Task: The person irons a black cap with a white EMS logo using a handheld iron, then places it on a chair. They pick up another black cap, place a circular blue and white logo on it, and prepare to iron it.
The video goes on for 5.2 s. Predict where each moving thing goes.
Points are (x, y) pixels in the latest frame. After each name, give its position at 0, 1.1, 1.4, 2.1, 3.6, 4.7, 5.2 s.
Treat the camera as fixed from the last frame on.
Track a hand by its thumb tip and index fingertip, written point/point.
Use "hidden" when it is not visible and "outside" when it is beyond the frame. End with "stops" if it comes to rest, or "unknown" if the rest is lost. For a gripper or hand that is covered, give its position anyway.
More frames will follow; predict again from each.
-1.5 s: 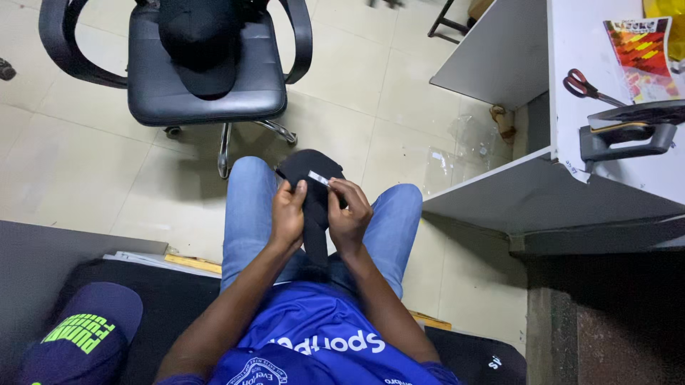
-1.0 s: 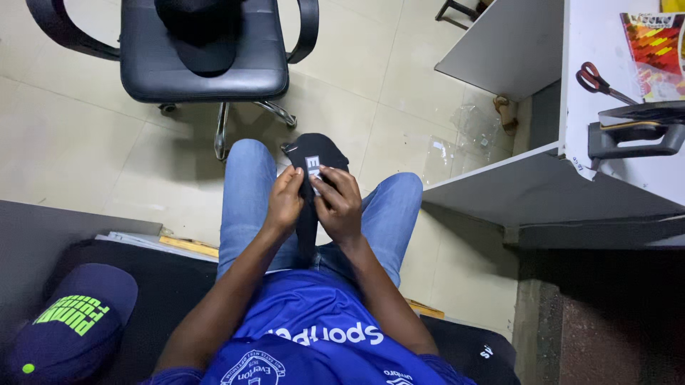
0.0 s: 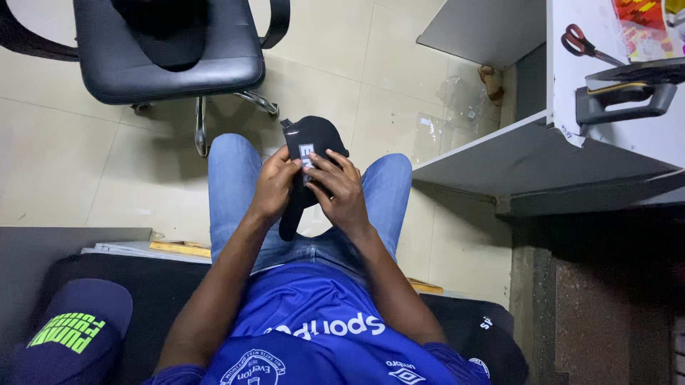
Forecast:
black cap: (312, 156) (311, 162) (315, 161) (319, 161) (402, 100) (331, 123) (332, 124)
white EMS logo transfer: (307, 161) (309, 168) (312, 168) (316, 167) (392, 103) (330, 130) (328, 134)
blue and grey clothes iron: (627, 90) (627, 90) (627, 90) (627, 90) (661, 85) (381, 172) (362, 181)
left hand: (301, 161)/(310, 149) (314, 165)/(316, 155) (314, 165)/(317, 158) (316, 162)/(318, 157) (394, 95)/(395, 88) (327, 122)/(329, 117) (326, 126)/(328, 121)
right hand: (306, 183)/(304, 170) (315, 184)/(309, 160) (308, 187)/(311, 157) (314, 185)/(315, 157) (648, 101)/(644, 109) (389, 172)/(400, 177) (367, 188)/(378, 191)

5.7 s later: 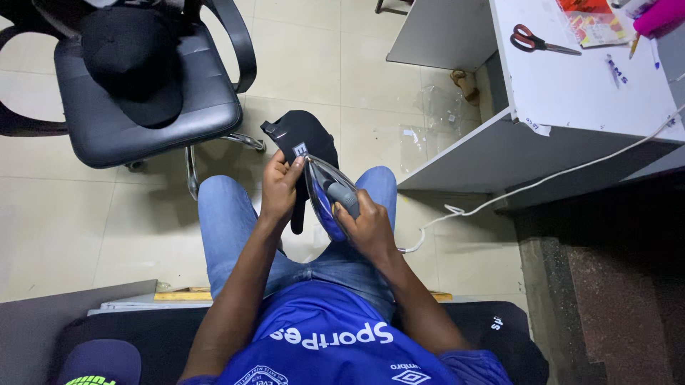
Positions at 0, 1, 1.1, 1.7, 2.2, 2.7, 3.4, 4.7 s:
white EMS logo transfer: (302, 154) (304, 151) (303, 152) hidden hidden (298, 161) (299, 156) (287, 152)
left hand: (302, 156)/(304, 148) (277, 152)/(310, 148) (277, 156)/(309, 148) (280, 162)/(309, 154) (278, 154)/(308, 144) (291, 167)/(303, 169) (287, 164)/(297, 165) (271, 157)/(286, 161)

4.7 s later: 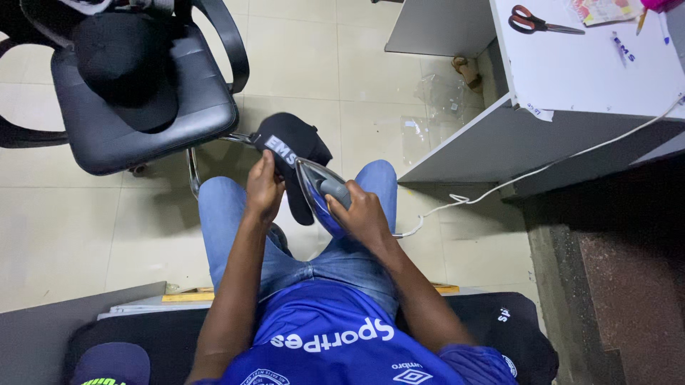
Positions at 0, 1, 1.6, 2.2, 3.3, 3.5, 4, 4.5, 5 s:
white EMS logo transfer: (283, 151) (289, 157) (282, 153) (283, 156) hidden hidden hidden hidden (293, 161)
left hand: (266, 156)/(282, 159) (282, 160)/(293, 164) (271, 157)/(288, 160) (272, 155)/(286, 167) (282, 161)/(298, 163) (280, 164)/(294, 165) (282, 162)/(301, 168) (277, 166)/(293, 173) (276, 163)/(292, 172)

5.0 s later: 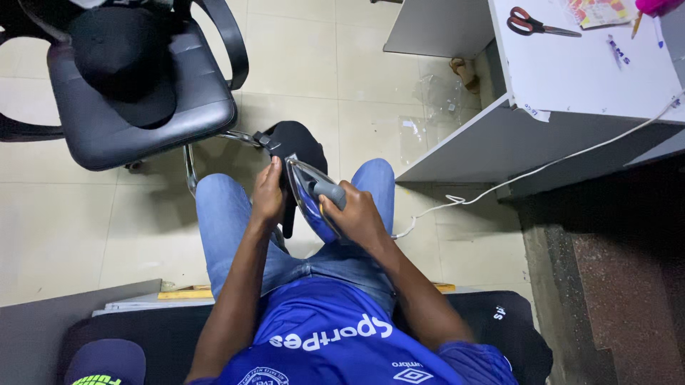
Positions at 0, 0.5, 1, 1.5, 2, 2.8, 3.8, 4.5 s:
black cap: (291, 150) (290, 149) (288, 148) (294, 167) (293, 157) (291, 158) (294, 172) (289, 168)
blue and grey clothes iron: (318, 199) (320, 192) (319, 191) (325, 202) (322, 195) (333, 198) (326, 204) (317, 199)
left hand: (274, 161)/(290, 170) (275, 161)/(292, 163) (269, 159)/(282, 157) (279, 168)/(285, 170) (286, 163)/(297, 167) (273, 161)/(283, 158) (282, 167)/(290, 172) (275, 166)/(284, 178)
right hand: (324, 198)/(338, 202) (326, 194)/(341, 200) (323, 193)/(340, 198) (328, 202)/(344, 204) (323, 197)/(340, 201) (338, 198)/(352, 203) (327, 207)/(341, 206) (315, 202)/(331, 203)

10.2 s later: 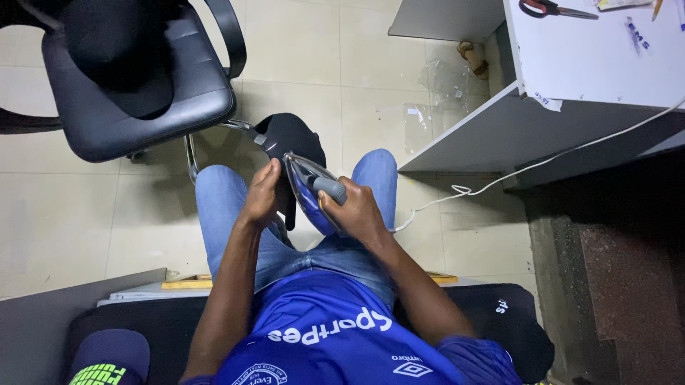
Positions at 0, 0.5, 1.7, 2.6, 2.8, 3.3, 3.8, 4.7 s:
left hand: (276, 163)/(294, 166) (261, 156)/(281, 161) (252, 151)/(272, 151) (272, 154)/(279, 144) (268, 155)/(278, 151) (271, 153)/(286, 156) (270, 156)/(288, 163) (271, 162)/(286, 174)

